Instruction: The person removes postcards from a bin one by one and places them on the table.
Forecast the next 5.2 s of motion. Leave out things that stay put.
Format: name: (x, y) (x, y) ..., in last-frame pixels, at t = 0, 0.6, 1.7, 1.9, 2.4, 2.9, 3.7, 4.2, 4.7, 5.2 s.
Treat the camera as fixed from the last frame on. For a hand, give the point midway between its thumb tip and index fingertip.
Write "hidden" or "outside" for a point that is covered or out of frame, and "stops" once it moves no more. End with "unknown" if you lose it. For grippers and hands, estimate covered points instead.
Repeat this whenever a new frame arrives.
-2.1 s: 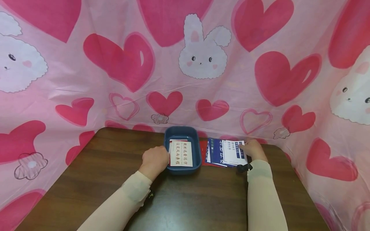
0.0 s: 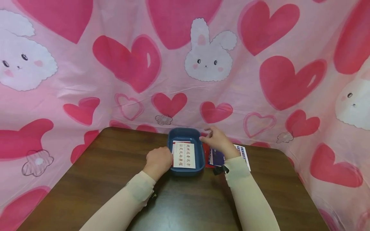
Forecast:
cream postcard with brown calligraphy: (184, 155) (184, 155) (183, 154) (187, 150) (199, 140) (228, 138) (245, 151) (245, 154) stops
right hand: (202, 134) (185, 147) (186, 148) (188, 145) (202, 135) (231, 135) (248, 150) (248, 154) (248, 157) (249, 153)

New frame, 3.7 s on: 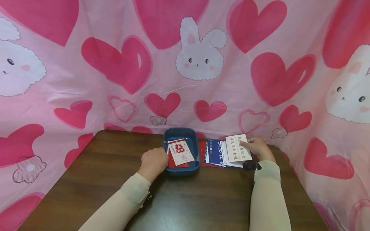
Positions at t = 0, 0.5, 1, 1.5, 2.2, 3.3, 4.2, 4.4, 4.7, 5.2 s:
white postcard with round red emblem: (181, 151) (181, 151) (181, 151) (181, 151) (181, 151) (179, 153) (180, 146) (181, 144) (189, 142) (210, 138)
right hand: (243, 147) (243, 151) (244, 154) (245, 150) (208, 138) (176, 151) (182, 140) (183, 138) (192, 136) (214, 132)

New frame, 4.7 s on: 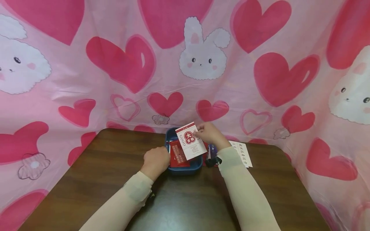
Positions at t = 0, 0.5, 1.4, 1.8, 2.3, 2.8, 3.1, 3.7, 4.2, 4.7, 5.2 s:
white postcard with round red emblem: (191, 141) (213, 137) (245, 146) (243, 150) (242, 151) stops
right hand: (194, 135) (216, 132) (251, 144) (248, 148) (249, 151) (249, 153) (249, 153) (242, 143) (213, 138) (187, 136) (180, 144)

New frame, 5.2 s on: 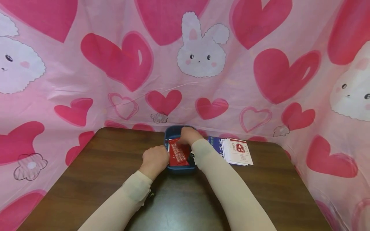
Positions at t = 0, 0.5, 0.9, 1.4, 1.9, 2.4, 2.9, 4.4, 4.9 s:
red postcard with small boxed text: (180, 151) (179, 152) (181, 149) (185, 142) (211, 138) (233, 137) (243, 140) (242, 151) (243, 152)
right hand: (179, 142) (178, 146) (183, 142) (189, 135) (216, 130) (237, 129) (250, 134) (250, 148) (221, 135)

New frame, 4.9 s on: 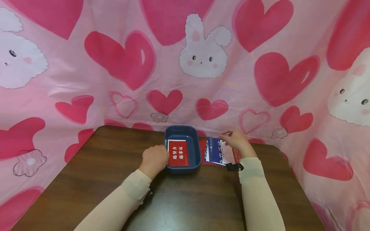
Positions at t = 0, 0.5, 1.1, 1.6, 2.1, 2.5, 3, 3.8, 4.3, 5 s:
red postcard with large white characters: (178, 153) (178, 153) (178, 153) (178, 154) (179, 151) (183, 142) (199, 136) (236, 140) (246, 149) (243, 152)
right hand: (220, 136) (191, 136) (177, 141) (176, 148) (181, 142) (184, 135) (202, 129) (241, 134) (252, 145) (248, 150)

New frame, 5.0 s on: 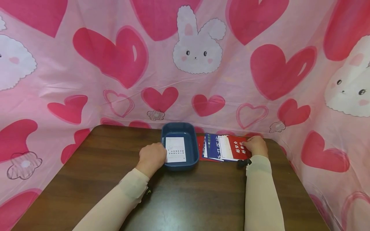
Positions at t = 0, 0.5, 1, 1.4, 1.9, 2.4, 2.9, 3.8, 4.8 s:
white postcard with small dark text: (176, 150) (176, 150) (176, 150) (176, 150) (176, 150) (176, 151) (178, 147) (194, 135) (237, 133)
right hand: (246, 145) (242, 138) (205, 130) (181, 133) (176, 142) (175, 146) (180, 139) (197, 126) (244, 127)

